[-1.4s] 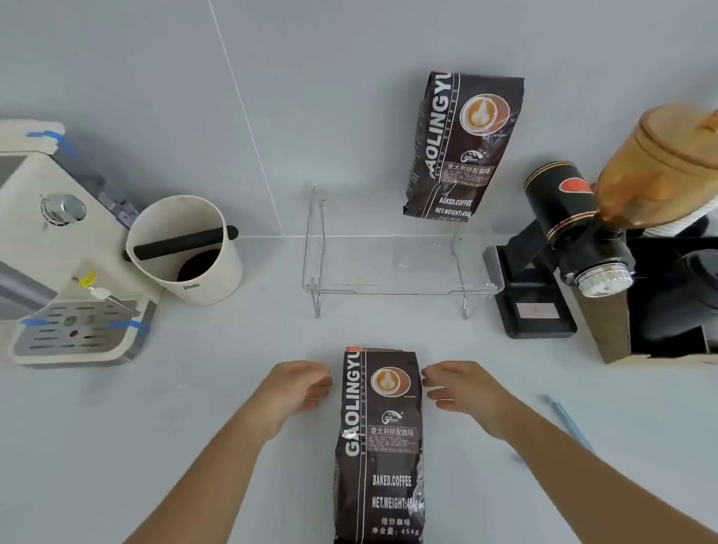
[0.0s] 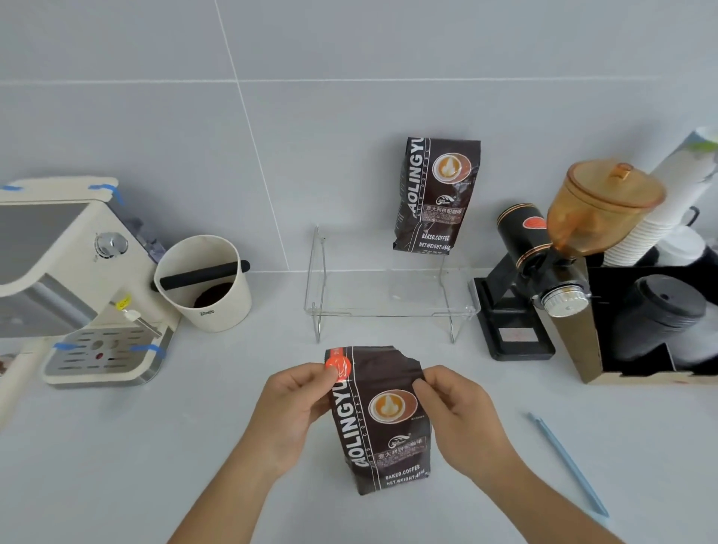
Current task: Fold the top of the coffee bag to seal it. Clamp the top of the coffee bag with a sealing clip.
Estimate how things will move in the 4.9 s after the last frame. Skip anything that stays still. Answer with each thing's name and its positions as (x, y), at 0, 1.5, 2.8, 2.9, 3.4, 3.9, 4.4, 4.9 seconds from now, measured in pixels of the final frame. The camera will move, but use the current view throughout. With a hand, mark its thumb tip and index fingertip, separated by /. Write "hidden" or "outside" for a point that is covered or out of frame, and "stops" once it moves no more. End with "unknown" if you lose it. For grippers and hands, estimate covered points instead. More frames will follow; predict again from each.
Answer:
dark brown coffee bag: (383, 421) (393, 434) (395, 443) (395, 443) (396, 445) (398, 437) (401, 437) (404, 437)
left hand: (339, 372)/(349, 383) (358, 382)/(361, 376) (372, 418)/(375, 391) (371, 413)/(375, 393) (366, 410)/(373, 419) (356, 401)/(369, 401) (361, 403)/(366, 404) (355, 403)/(373, 407)
right hand: (419, 382)/(419, 404) (409, 375)/(401, 370) (412, 410)/(399, 399) (413, 408)/(399, 404) (422, 406)/(412, 408) (433, 397)/(426, 396) (511, 416)/(504, 409) (601, 493)/(599, 482)

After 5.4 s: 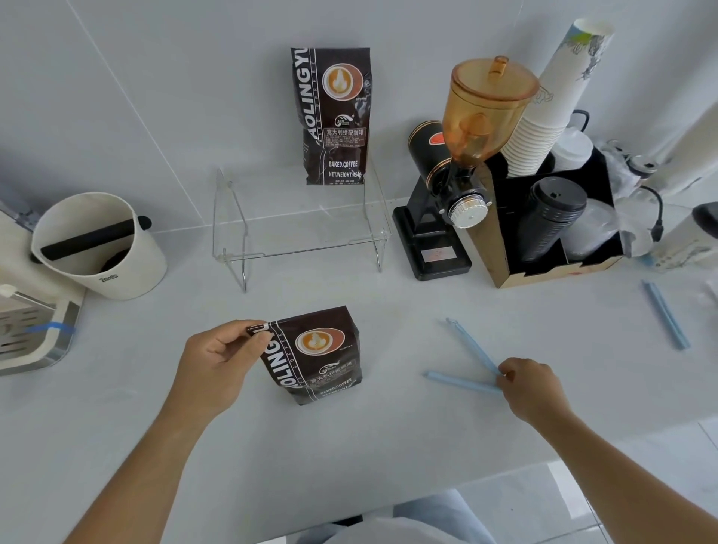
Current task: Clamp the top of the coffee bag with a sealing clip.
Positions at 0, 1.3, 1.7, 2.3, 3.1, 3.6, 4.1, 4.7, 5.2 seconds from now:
light blue sealing clip: (476, 366) (268, 327) (270, 331) (235, 325) (253, 313) (254, 313) (254, 314) (248, 319) (250, 322)
left hand: (264, 334)/(277, 329) (259, 329)/(276, 324) (264, 327)/(274, 322) (262, 326)/(272, 331) (257, 344)/(234, 285) (261, 335)/(256, 305) (253, 339)/(251, 305) (247, 339)/(249, 310) (247, 338)/(232, 327)
right hand: (508, 377)/(500, 383) (354, 300)/(344, 291) (348, 297)/(331, 292) (339, 323)/(325, 296) (338, 320)/(326, 298) (349, 312)/(333, 291) (339, 315)/(324, 296) (336, 312)/(326, 294) (327, 316)/(322, 296)

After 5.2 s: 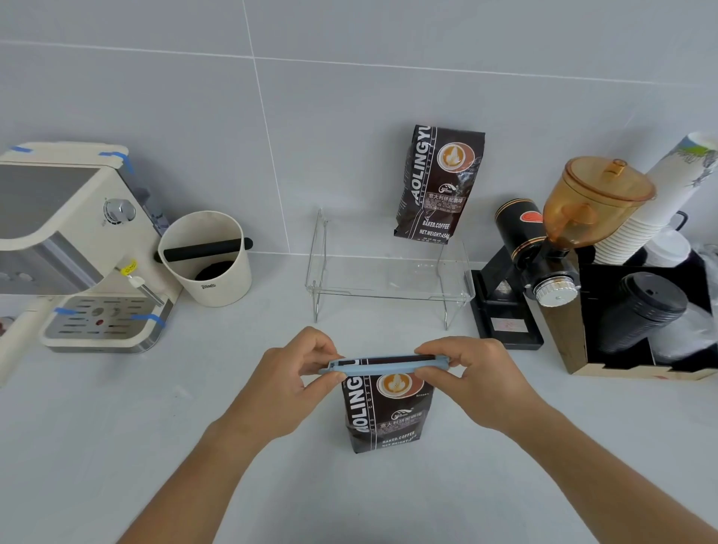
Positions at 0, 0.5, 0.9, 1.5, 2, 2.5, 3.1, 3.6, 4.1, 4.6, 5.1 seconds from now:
dark brown coffee bag: (388, 404) (387, 410) (389, 415) (389, 415) (385, 413) (383, 414) (386, 417) (384, 419) (386, 419) (387, 415) (388, 411)
light blue sealing clip: (386, 366) (387, 371) (390, 378) (386, 375) (382, 371) (376, 373) (382, 377) (381, 383) (382, 385) (383, 381) (385, 374)
left hand: (340, 373)/(334, 360) (339, 380)/(347, 355) (344, 383)/(340, 383) (341, 384)/(344, 380) (336, 386)/(346, 361) (330, 390)/(340, 372) (337, 386)/(338, 374) (334, 391)/(332, 392) (336, 392)/(317, 403) (344, 390)/(348, 377) (358, 376)/(361, 370)
right hand: (418, 368)/(414, 348) (420, 374)/(415, 354) (423, 380)/(417, 359) (419, 380)/(415, 359) (414, 380)/(405, 351) (407, 378)/(398, 352) (411, 383)/(405, 360) (409, 390)/(403, 369) (411, 388)/(405, 367) (410, 389)/(405, 365) (419, 380)/(413, 365)

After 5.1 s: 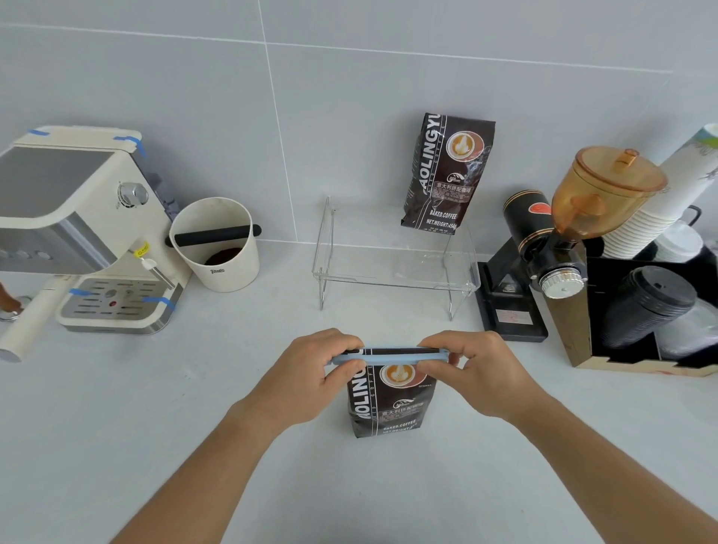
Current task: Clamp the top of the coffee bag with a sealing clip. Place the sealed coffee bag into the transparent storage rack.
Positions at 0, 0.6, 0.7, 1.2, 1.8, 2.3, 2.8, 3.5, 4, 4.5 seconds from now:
dark brown coffee bag: (390, 393) (389, 383) (389, 380) (388, 373) (379, 304) (372, 209) (362, 159) (367, 168) stops
light blue sealing clip: (388, 357) (385, 343) (384, 339) (384, 316) (368, 228) (365, 116) (356, 78) (364, 119) stops
left hand: (362, 358)/(365, 352) (369, 407)/(363, 359) (371, 412)/(360, 359) (364, 410)/(361, 374) (356, 342)/(358, 308) (344, 249)/(339, 213) (337, 188)/(343, 161) (351, 191)/(354, 172) (348, 199)/(345, 166) (346, 194)/(345, 188)
right hand: (422, 364)/(416, 350) (415, 395)/(405, 347) (415, 402)/(405, 350) (411, 408)/(408, 362) (408, 337)/(409, 291) (403, 251)/(404, 202) (386, 197)/(384, 151) (381, 197)/(378, 159) (383, 196)/(386, 161) (384, 196)/(376, 171)

